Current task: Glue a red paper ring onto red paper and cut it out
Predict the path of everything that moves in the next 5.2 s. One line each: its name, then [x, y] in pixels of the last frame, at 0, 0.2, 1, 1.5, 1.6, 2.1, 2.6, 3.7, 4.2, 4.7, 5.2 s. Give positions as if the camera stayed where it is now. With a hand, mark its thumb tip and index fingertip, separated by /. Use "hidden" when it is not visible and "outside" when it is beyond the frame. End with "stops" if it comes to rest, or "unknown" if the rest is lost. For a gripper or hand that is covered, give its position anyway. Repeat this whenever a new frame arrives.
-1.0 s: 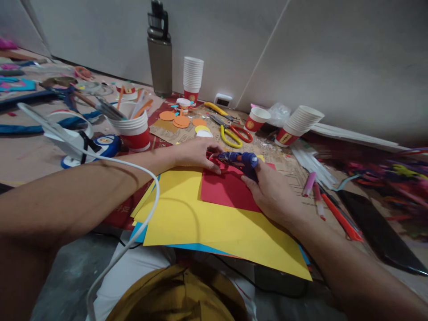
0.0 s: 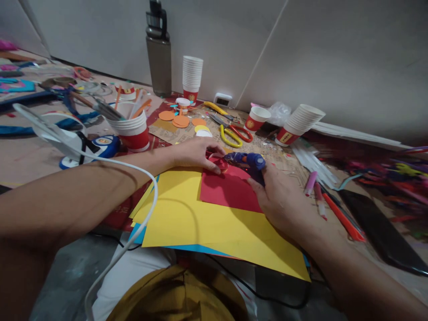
blue hot glue gun: [249, 160] [253, 159] [245, 164] [267, 156] [269, 155] [289, 151] hidden [333, 153] [323, 144] stops
red paper sheet: [234, 188] [234, 188] [234, 188] [234, 188] [234, 188] [234, 188] [234, 188] [234, 188] [234, 188] [258, 182] [268, 179]
left hand: [220, 172]/[223, 157] [219, 172]/[224, 157] [220, 172]/[224, 158] [220, 172]/[224, 157] [221, 172]/[224, 157] [220, 174]/[225, 153] [219, 178]/[225, 152] [222, 179]/[226, 156] [221, 177]/[224, 153] [219, 177]/[225, 149] [236, 127]/[232, 145]
right hand: [249, 176]/[248, 172] [250, 174]/[250, 168] [249, 178]/[248, 175] [254, 173]/[253, 165] [255, 173]/[255, 169] [259, 170]/[262, 170] [280, 160]/[281, 154] [284, 158]/[289, 164] [278, 159]/[279, 161] [268, 165]/[277, 151] [279, 155]/[281, 146]

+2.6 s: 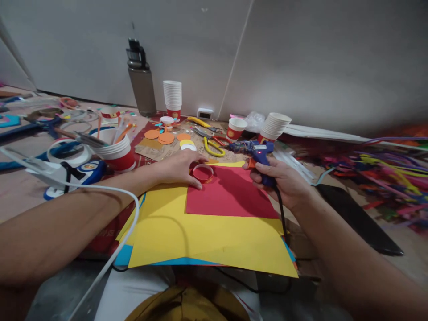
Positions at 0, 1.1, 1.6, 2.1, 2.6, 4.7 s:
blue hot glue gun: [256, 152] [288, 156] [274, 151] [274, 151] [274, 151] [279, 154]
red paper sheet: [229, 191] [229, 191] [229, 191] [229, 187] [231, 184] [225, 182]
red paper ring: [203, 174] [200, 173] [200, 172] [200, 173] [196, 173] [209, 195]
left hand: [203, 188]/[208, 162] [206, 189]/[209, 166] [205, 187]/[207, 164] [204, 187]/[208, 160] [209, 141]/[211, 156] [213, 181]/[210, 176]
right hand: [253, 165]/[254, 160] [263, 162]/[269, 166] [256, 163]/[258, 165] [248, 170]/[255, 156] [253, 161]/[254, 153] [273, 158]/[270, 159]

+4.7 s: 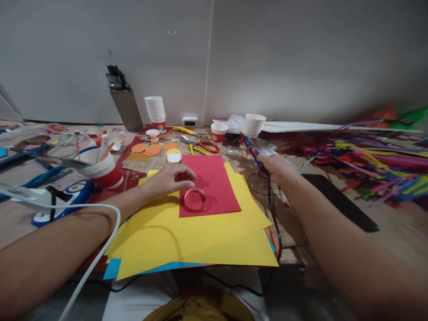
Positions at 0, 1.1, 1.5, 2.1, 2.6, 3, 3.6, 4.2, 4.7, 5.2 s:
blue hot glue gun: [253, 152] [246, 140] [250, 138] [251, 137] [250, 138] [245, 138] [243, 146] [227, 165] [222, 175] [212, 179]
red paper sheet: [209, 185] [209, 185] [209, 185] [209, 185] [208, 176] stops
red paper ring: [195, 200] [195, 200] [195, 199] [196, 199] [197, 190] stops
left hand: [196, 184]/[195, 181] [191, 176]/[198, 173] [190, 216]/[205, 185] [191, 223]/[206, 190] [194, 211]/[204, 182] [197, 202]/[202, 180] [195, 203]/[202, 179] [192, 201]/[200, 181] stops
right hand: [253, 155]/[251, 157] [240, 157]/[245, 145] [243, 156]/[246, 148] [242, 155]/[245, 150] [240, 159]/[241, 147] [239, 161]/[238, 155] [241, 167]/[239, 162] [236, 179]/[228, 166] [232, 185]/[225, 172] [224, 190]/[221, 182]

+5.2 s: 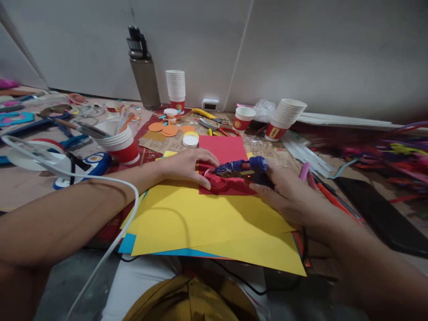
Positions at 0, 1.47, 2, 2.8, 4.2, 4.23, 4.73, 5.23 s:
blue hot glue gun: [246, 168] [237, 169] [239, 171] [239, 171] [243, 171] stops

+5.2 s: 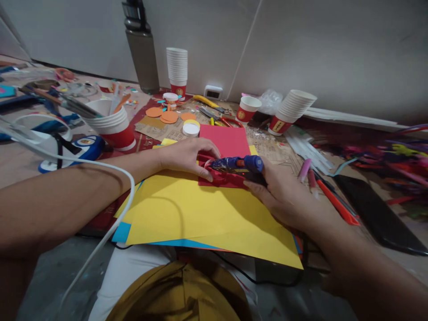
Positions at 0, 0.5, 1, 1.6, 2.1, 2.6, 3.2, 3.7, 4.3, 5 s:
blue hot glue gun: [245, 163] [248, 163] [240, 164] [242, 163] [247, 159] [261, 156] [262, 155] [264, 155] [272, 147] [274, 151]
red paper sheet: [225, 152] [225, 152] [225, 152] [225, 152] [225, 152] [225, 152] [228, 153] [225, 152] [217, 146] [219, 144]
red paper ring: [215, 171] [215, 171] [215, 171] [215, 171] [215, 171] [216, 171] [216, 171] [216, 171] [224, 166] [232, 171]
left hand: [211, 178]/[219, 161] [211, 179]/[218, 161] [210, 178]/[218, 162] [211, 178]/[218, 161] [212, 180]/[217, 161] [212, 144]/[214, 144] [211, 127]/[212, 118] [217, 129]/[215, 120] [193, 117]/[190, 120] [221, 143]/[220, 139]

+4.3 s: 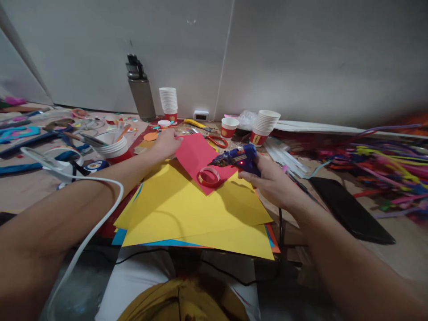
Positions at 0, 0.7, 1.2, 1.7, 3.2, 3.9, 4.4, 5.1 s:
blue hot glue gun: [241, 158] [241, 161] [237, 167] hidden [230, 171] [229, 172] [235, 169] [233, 170]
left hand: [182, 138]/[179, 141] [201, 158]/[202, 155] [208, 185]/[212, 163] stops
right hand: [238, 172]/[236, 160] [240, 175]/[235, 162] [235, 179]/[235, 171] unknown

